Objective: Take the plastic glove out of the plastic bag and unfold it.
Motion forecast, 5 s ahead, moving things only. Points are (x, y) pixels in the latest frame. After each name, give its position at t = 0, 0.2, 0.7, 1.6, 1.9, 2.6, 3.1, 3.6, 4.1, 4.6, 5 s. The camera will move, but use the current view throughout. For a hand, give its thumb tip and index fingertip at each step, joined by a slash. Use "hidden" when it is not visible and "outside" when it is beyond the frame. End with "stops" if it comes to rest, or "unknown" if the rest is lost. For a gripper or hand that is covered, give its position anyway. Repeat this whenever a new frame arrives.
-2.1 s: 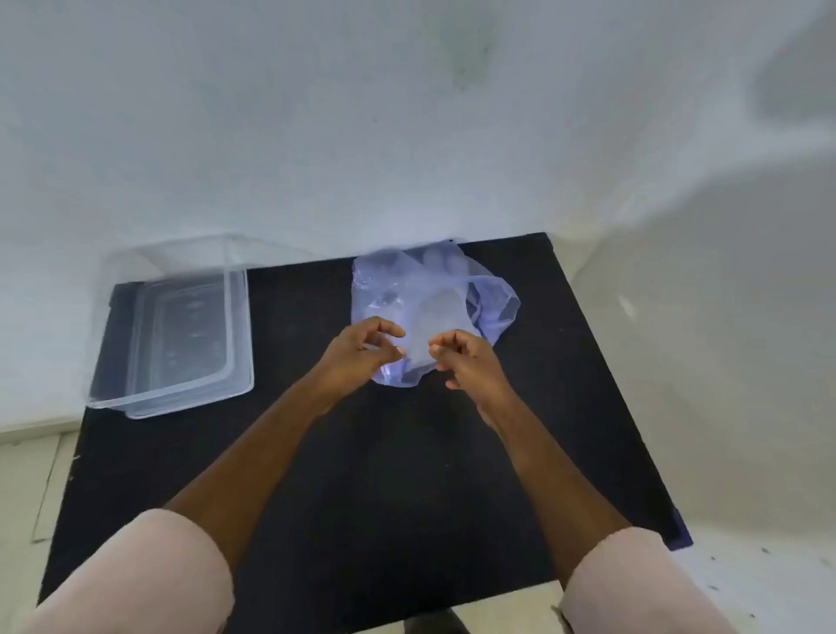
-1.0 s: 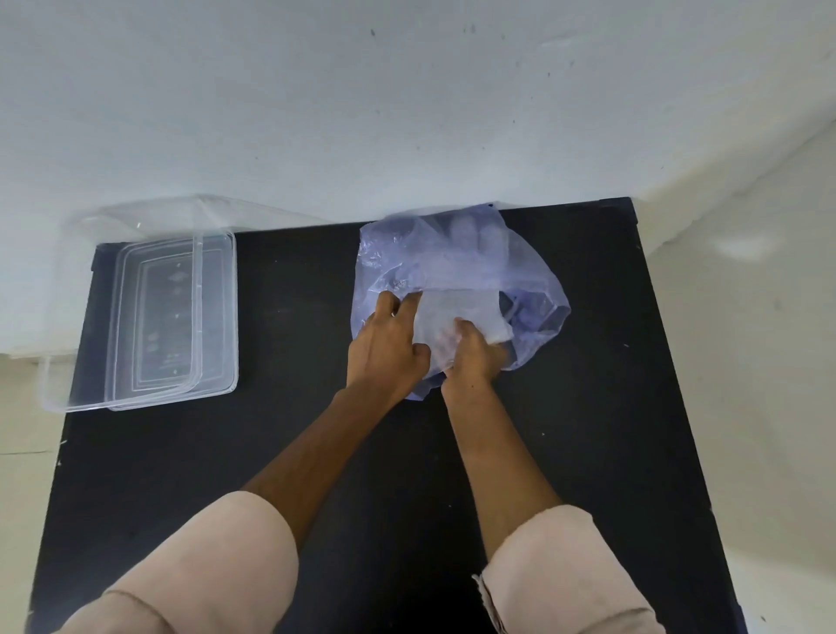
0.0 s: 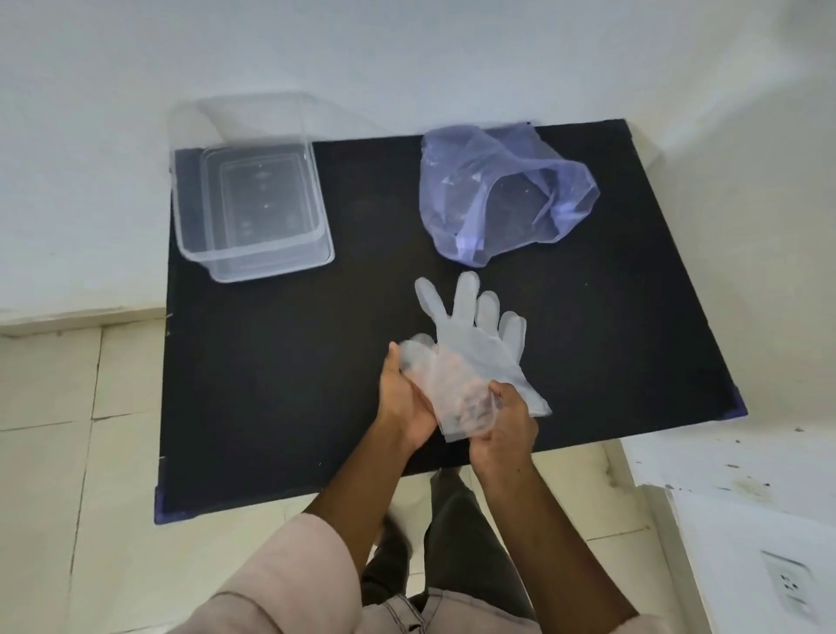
clear plastic glove: (475, 362) (446, 373) (409, 370) (410, 371) (409, 369) (404, 371) (401, 369) (399, 367) (404, 361) (403, 363) (435, 342)
clear plastic glove: (473, 362) (444, 373) (407, 370) (405, 373) (405, 373) (397, 376) (390, 377) (387, 380) (386, 384) stops
left hand: (390, 343)/(440, 345) (347, 348)/(382, 352) (313, 360)/(318, 352) (326, 435)/(343, 439) (326, 440)/(340, 443) (340, 450)/(348, 435) (345, 436)/(351, 430) (355, 414)/(375, 406) (388, 457)/(375, 411) (402, 477)/(371, 424) (403, 481)/(371, 424)
right hand: (481, 385)/(486, 385) (449, 406)/(454, 408) (385, 429)/(393, 417) (360, 458)/(374, 435) (363, 450)/(376, 443) (365, 427)/(375, 431) (381, 406)/(381, 424) (367, 415)/(377, 405) (391, 395)/(392, 396) (409, 372)/(407, 371) (445, 311)/(443, 311)

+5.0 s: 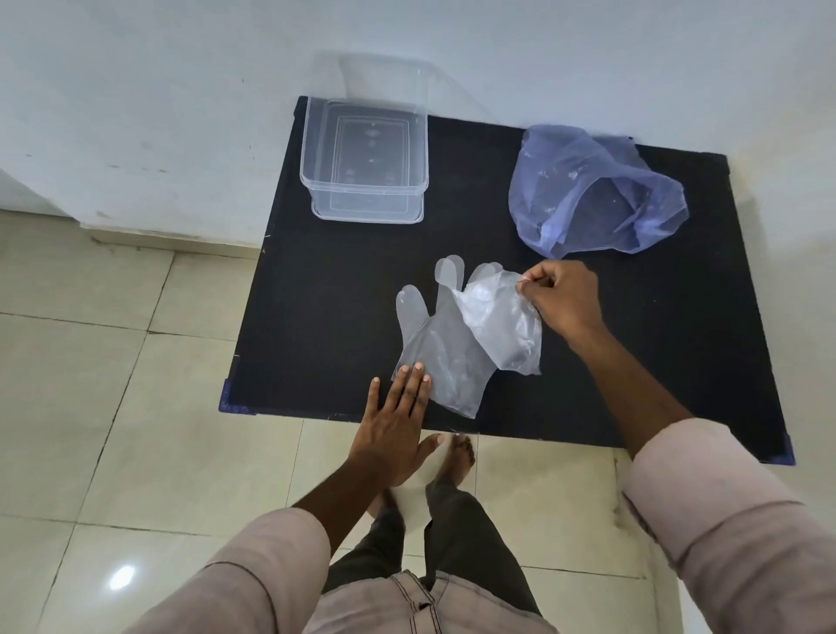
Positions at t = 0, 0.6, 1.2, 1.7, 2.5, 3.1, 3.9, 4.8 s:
clear plastic glove: (502, 314) (552, 261) (611, 211) (601, 183) (531, 243) (502, 227) (484, 209) (491, 158)
left hand: (445, 431)/(425, 373) (444, 432)/(426, 373) (443, 433)/(427, 373) (442, 431)/(428, 374) (535, 190)/(496, 143) (459, 175)/(462, 162) (465, 165)/(455, 158) (413, 112)/(421, 105)
right hand: (523, 283)/(520, 283) (592, 210)/(591, 211) (673, 128)/(674, 126) (677, 114)/(669, 117) (564, 180)/(566, 185) (540, 167)/(528, 176) (499, 139)/(483, 144) (569, 106)/(569, 101)

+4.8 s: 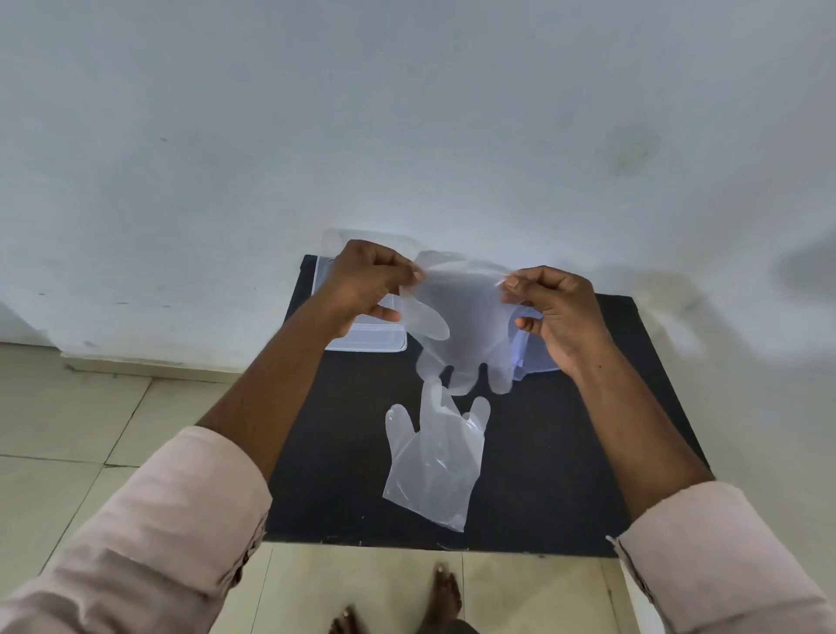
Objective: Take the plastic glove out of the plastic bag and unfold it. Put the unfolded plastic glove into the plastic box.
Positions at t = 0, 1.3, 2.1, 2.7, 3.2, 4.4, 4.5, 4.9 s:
clear plastic glove: (464, 314) (501, 318) (471, 333) (453, 327) (397, 254) (368, 255) (365, 263) (365, 283)
left hand: (411, 286)/(416, 281) (483, 316)/(466, 295) (431, 275)/(446, 281) (427, 248)/(435, 256) (366, 193)/(374, 196) (353, 269)/(358, 275) (354, 274)/(358, 282) (358, 304)/(356, 308)
right hand: (510, 284)/(509, 282) (510, 254)/(506, 257) (501, 288)/(500, 288) (484, 264)/(485, 261) (419, 205)/(412, 200) (377, 277)/(379, 277) (371, 284)/(374, 283) (368, 306)/(368, 305)

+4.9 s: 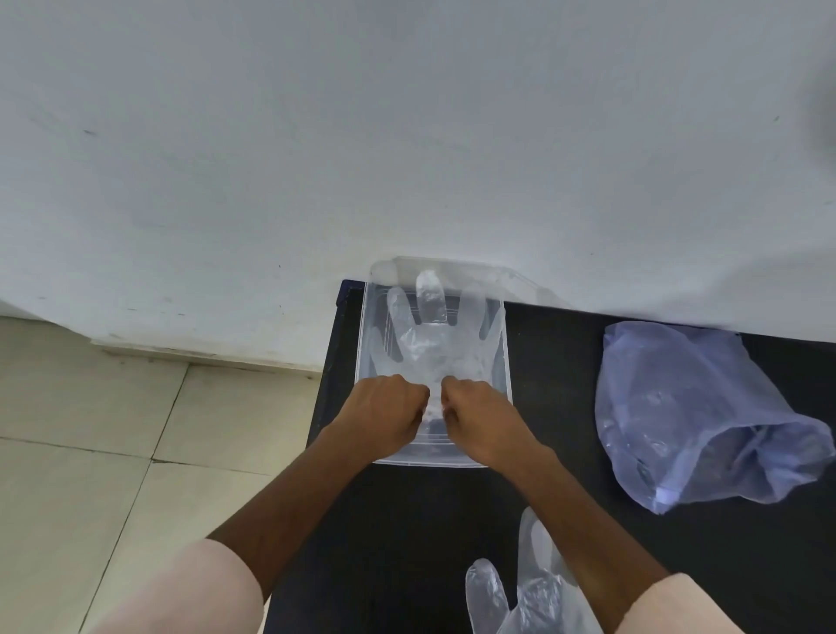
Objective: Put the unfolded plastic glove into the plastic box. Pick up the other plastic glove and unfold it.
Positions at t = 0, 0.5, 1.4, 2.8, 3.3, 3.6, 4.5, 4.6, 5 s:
clear plastic glove: (436, 353) (436, 368) (438, 396) stops
clear plastic glove: (542, 604) (542, 604) (542, 604) (527, 600) (537, 604) (555, 616) outside outside outside
left hand: (427, 404)/(424, 400) (414, 436)/(431, 400) (437, 371)/(441, 356) outside outside outside outside outside outside
right hand: (443, 404)/(441, 400) (459, 443)/(442, 406) (459, 382)/(459, 356) outside outside outside outside outside outside

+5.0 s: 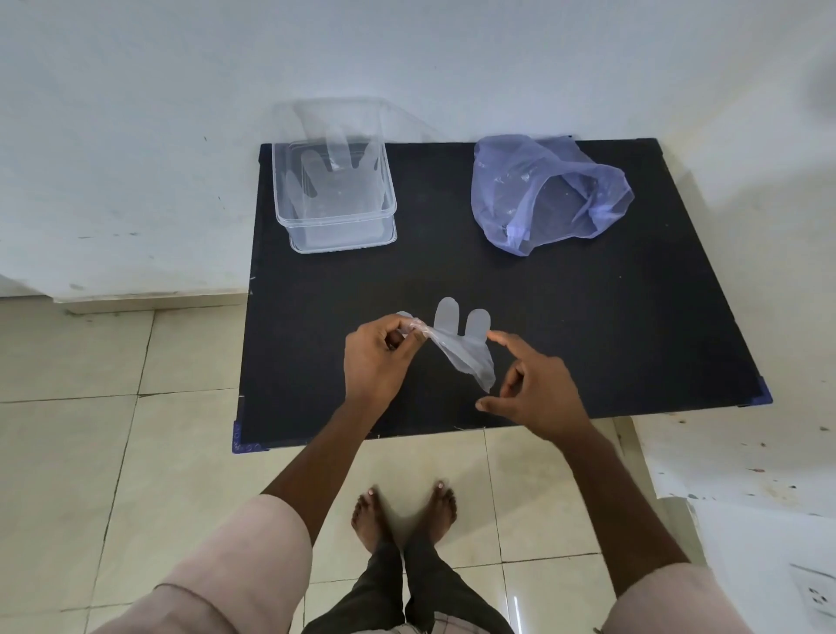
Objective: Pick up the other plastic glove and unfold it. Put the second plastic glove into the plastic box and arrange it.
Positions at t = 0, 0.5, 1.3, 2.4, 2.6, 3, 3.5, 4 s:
clear plastic glove: (460, 348) (448, 336) (465, 330) (467, 322) (457, 293) (391, 216) (312, 71) (304, 13)
left hand: (422, 330)/(421, 328) (420, 331)/(416, 324) (428, 309)/(432, 313) (432, 246)/(448, 261) (418, 207)/(434, 226) (339, 126)/(354, 141) outside (267, 48)/(281, 50)
right hand: (475, 400)/(490, 332) (485, 347)/(481, 337) (500, 320)/(493, 315) (518, 259)/(501, 269) (509, 215)/(491, 227) (423, 129)/(409, 135) outside (335, 51)/(328, 60)

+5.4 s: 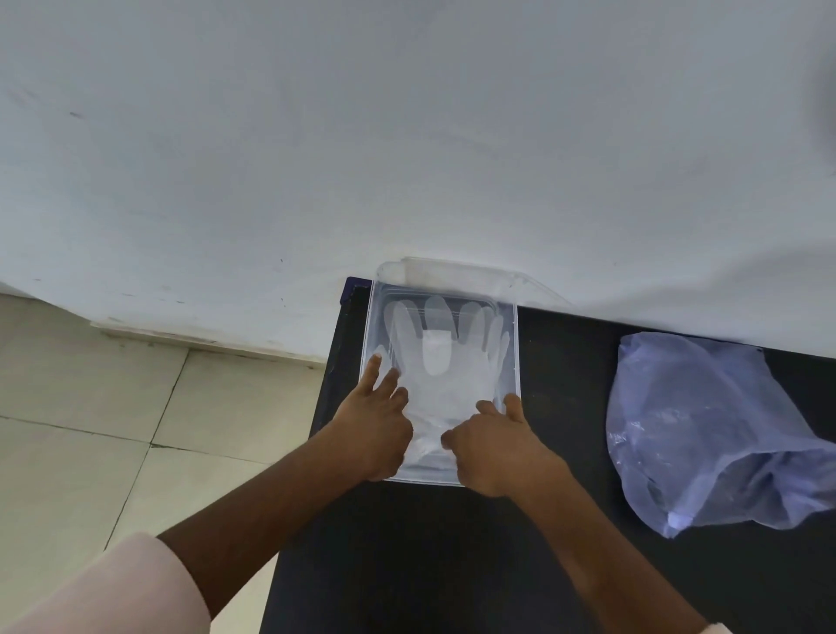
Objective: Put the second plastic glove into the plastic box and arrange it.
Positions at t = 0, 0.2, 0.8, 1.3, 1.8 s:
left hand: (405, 452)/(406, 421) (412, 434)/(411, 401) (416, 416)/(422, 378) (416, 332)/(426, 317) (398, 287)/(407, 277)
right hand: (462, 460)/(448, 438) (444, 392)/(439, 378) (433, 348)/(441, 308) (428, 445)/(426, 445) (428, 392)/(424, 393)

